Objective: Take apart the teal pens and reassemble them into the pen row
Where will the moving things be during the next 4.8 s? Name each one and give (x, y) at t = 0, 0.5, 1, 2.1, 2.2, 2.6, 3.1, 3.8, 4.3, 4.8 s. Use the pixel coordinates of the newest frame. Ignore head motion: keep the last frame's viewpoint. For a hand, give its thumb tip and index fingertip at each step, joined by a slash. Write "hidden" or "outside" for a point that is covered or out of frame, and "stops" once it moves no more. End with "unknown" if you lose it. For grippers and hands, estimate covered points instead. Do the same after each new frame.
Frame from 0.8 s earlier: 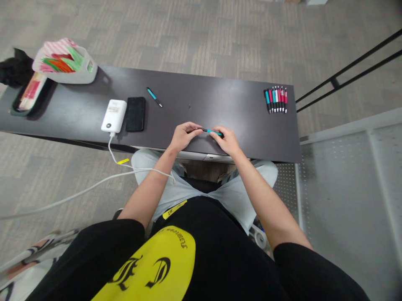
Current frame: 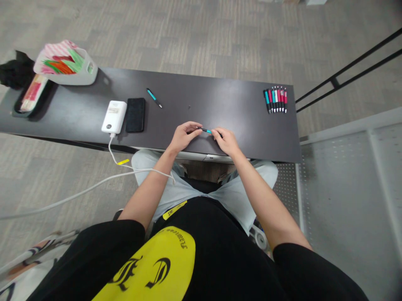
small pen tip: (189, 107) (189, 107) (189, 107) (189, 107) (190, 109) (193, 115) (198, 123) hidden hidden hidden
left hand: (205, 132)/(201, 127) (204, 131)/(200, 129) (206, 130)/(201, 128) (201, 128)/(200, 124) (197, 118)/(194, 112) (191, 110)/(191, 111) (199, 124)/(196, 124) (199, 130)/(199, 128) stops

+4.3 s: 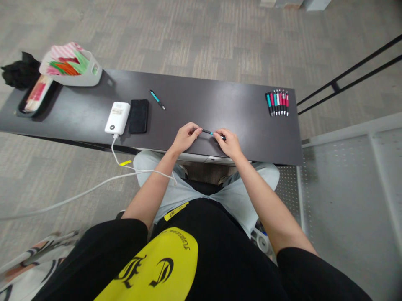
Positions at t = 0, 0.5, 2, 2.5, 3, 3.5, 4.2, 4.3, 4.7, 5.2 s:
teal pen: (213, 134) (213, 134) (213, 134) (213, 134) (211, 135) (218, 133) (268, 110) (267, 110) (267, 106) (262, 107)
left hand: (201, 129)/(200, 132) (202, 129)/(201, 132) (202, 130)/(200, 134) (202, 128)/(200, 136) (202, 130)/(199, 138) (203, 133)/(202, 137) (206, 137)/(206, 138) (206, 137)/(206, 138) (207, 138)/(205, 142) (206, 140)/(205, 142)
right hand: (212, 133)/(213, 138) (211, 135)/(212, 138) (210, 134)/(208, 138) (210, 135)/(209, 137) (210, 136)/(207, 138) (215, 131)/(220, 126) (268, 100)/(266, 95) (267, 98)/(265, 95) (266, 97)/(263, 92) (260, 98)/(260, 90)

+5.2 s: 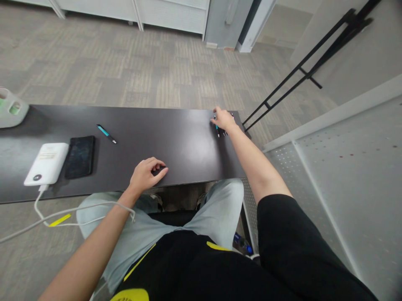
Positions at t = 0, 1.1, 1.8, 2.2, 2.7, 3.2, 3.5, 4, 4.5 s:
teal pen: (107, 134) (107, 134) (107, 134) (107, 134) (120, 132) (170, 151) (165, 168) (172, 165) (174, 162)
left hand: (166, 168)/(166, 170) (166, 168)/(165, 170) (168, 168)/(167, 170) (171, 169)/(165, 171) (171, 165)/(166, 168) (160, 152)/(163, 150) (161, 150)/(169, 152) (159, 149)/(164, 155) (163, 150)/(163, 153)
right hand: (214, 120)/(212, 113) (217, 128)/(217, 129) (197, 127)/(196, 127) (113, 133)/(113, 128) (121, 125)/(117, 123) (168, 154)/(174, 161) (161, 166)/(170, 175) (169, 164)/(170, 170) (171, 162)/(171, 162)

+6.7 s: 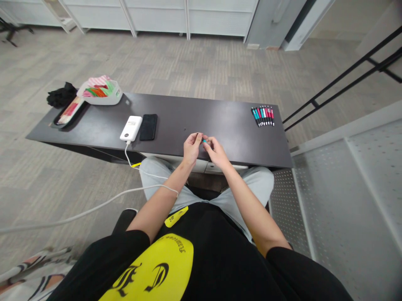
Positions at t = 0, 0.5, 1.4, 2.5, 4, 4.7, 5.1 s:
teal pen: (205, 141) (205, 141) (207, 137) (215, 141) (215, 142) (216, 140) (227, 132)
white ink refill: hidden hidden hidden (211, 136) (202, 151) (201, 149) (195, 141)
left hand: (201, 132)/(202, 136) (202, 131)/(202, 137) (205, 128)/(203, 132) (193, 128)/(191, 127) (212, 145)/(206, 142) (210, 145)/(206, 147) (199, 142)/(196, 141)
right hand: (202, 142)/(205, 144) (202, 143)/(206, 146) (205, 138)/(207, 142) (212, 138)/(211, 141) (205, 142)/(208, 145) (205, 141)/(209, 144) (215, 132)/(220, 135)

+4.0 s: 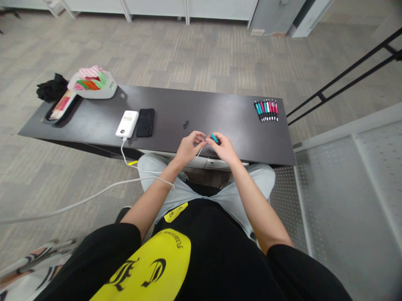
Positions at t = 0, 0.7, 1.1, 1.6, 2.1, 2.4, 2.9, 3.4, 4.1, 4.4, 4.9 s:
teal pen: (215, 139) (216, 137) (227, 129) (212, 130) (201, 121) (191, 119) (206, 120) (204, 125) (199, 126) stops
white ink refill: (202, 149) (201, 146) (194, 138) (193, 133) (192, 128) stops
left hand: (212, 142)/(205, 139) (210, 143)/(205, 144) (198, 139)/(196, 137) (195, 125)/(197, 125) (185, 132)/(185, 123) (187, 132)/(188, 122) (189, 132)/(188, 123) (189, 132)/(185, 121) (175, 121)/(176, 121) stops
right hand: (204, 139)/(208, 142) (204, 138)/(209, 141) (216, 128)/(221, 131) (206, 132)/(206, 133) (197, 124)/(195, 124) (192, 124)/(190, 125) (202, 121)/(201, 123) (199, 124)/(204, 118) (225, 134)/(223, 135) (226, 139)/(223, 140) (226, 138)/(224, 140)

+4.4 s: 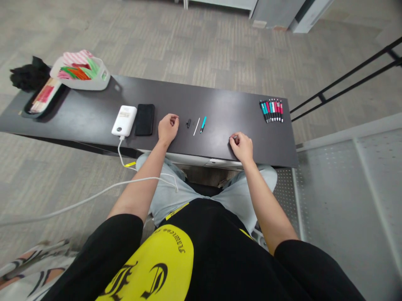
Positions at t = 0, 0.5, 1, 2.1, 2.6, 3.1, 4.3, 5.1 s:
teal pen: (203, 125) (203, 125) (204, 123) (248, 119) (221, 133) (216, 137) stops
white ink refill: (197, 126) (197, 126) (196, 127) (201, 128) (194, 118) (203, 123) (210, 128) (211, 127)
left hand: (176, 120)/(178, 120) (177, 119)/(177, 120) (197, 132)/(197, 132) (200, 133)/(199, 132) (203, 122)/(197, 123) (209, 125)/(206, 126) (211, 130)/(211, 130) (193, 123)/(193, 124)
right hand: (231, 139)/(227, 140) (231, 139)/(228, 140) (199, 124)/(203, 125) (244, 116)/(243, 121) (218, 134)/(218, 134) (213, 139)/(209, 136) (213, 140)/(209, 138) (214, 139)/(212, 138)

